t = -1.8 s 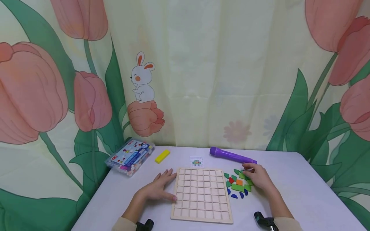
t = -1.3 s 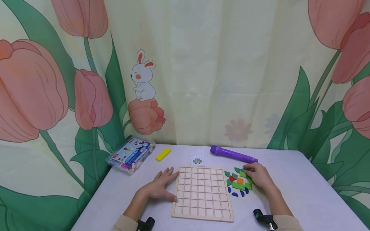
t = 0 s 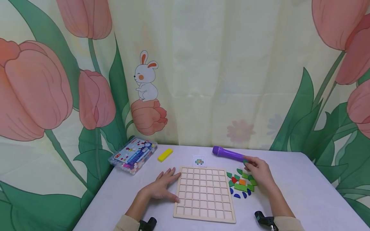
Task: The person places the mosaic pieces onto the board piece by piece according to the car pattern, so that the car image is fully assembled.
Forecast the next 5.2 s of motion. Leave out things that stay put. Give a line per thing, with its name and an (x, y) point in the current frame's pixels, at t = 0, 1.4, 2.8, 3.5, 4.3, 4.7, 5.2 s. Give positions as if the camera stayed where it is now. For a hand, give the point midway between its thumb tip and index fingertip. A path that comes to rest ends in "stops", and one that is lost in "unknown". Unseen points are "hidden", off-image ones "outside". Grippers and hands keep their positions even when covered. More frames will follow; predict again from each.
dark green quarter-circle tile: (247, 168) (200, 173) (196, 183) stops
right hand: (247, 161) (201, 177) (198, 185) (215, 172) (239, 168) (243, 173) (245, 176)

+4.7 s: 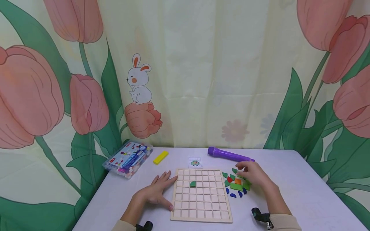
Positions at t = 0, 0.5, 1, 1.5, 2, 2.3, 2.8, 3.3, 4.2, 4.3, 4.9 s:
light green square tile: (240, 176) (240, 174) (239, 174) (240, 173) (236, 171) (232, 169) (221, 168) (211, 172) (203, 177) (202, 179) (199, 184)
right hand: (238, 172) (241, 175) (241, 175) (240, 175) (238, 170) (234, 167) (224, 169) (214, 173) (205, 179) (204, 181) (202, 186)

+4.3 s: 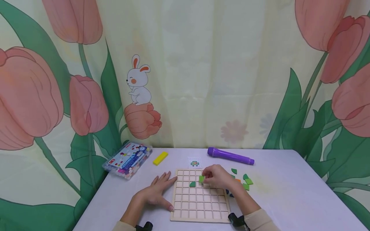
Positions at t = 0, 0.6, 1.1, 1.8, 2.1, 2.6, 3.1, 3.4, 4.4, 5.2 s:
right hand: (204, 181) (201, 187) (201, 187) (203, 182) (208, 173) (217, 169) (229, 166) (234, 169) (236, 171) (237, 173)

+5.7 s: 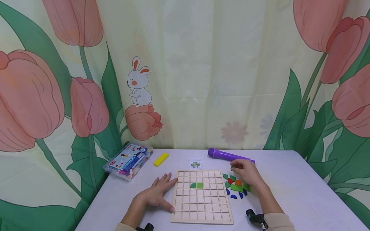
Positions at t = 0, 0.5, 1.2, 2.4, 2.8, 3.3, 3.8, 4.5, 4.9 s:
dark green quarter-circle tile: (233, 169) (225, 167) (219, 170) (205, 176) (204, 180) (206, 184) stops
right hand: (233, 168) (227, 168) (220, 170) (205, 177) (206, 181) (206, 184) stops

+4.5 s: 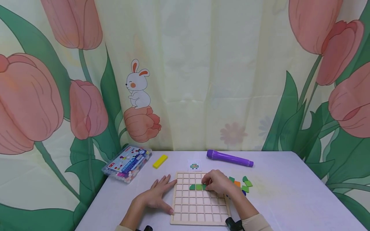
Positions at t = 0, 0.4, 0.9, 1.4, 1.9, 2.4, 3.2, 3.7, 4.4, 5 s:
dark green quarter-circle tile: (232, 179) (232, 179) (232, 179) (232, 179) (232, 179) (231, 179) (232, 179) (232, 177) (229, 173) (217, 174)
right hand: (205, 188) (205, 187) (213, 174) (222, 170) (231, 174) (233, 179) (233, 180) (232, 178) (229, 174) (219, 174)

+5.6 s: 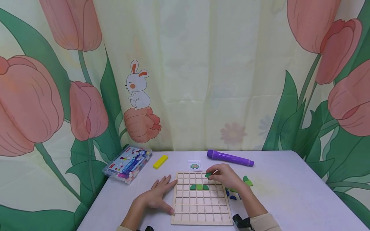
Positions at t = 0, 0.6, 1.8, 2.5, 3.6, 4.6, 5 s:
dark green quarter-circle tile: (208, 175) (201, 176) (186, 189) (186, 193) stops
right hand: (209, 176) (202, 178) (187, 193) (187, 196) (189, 190) (213, 175) (223, 176)

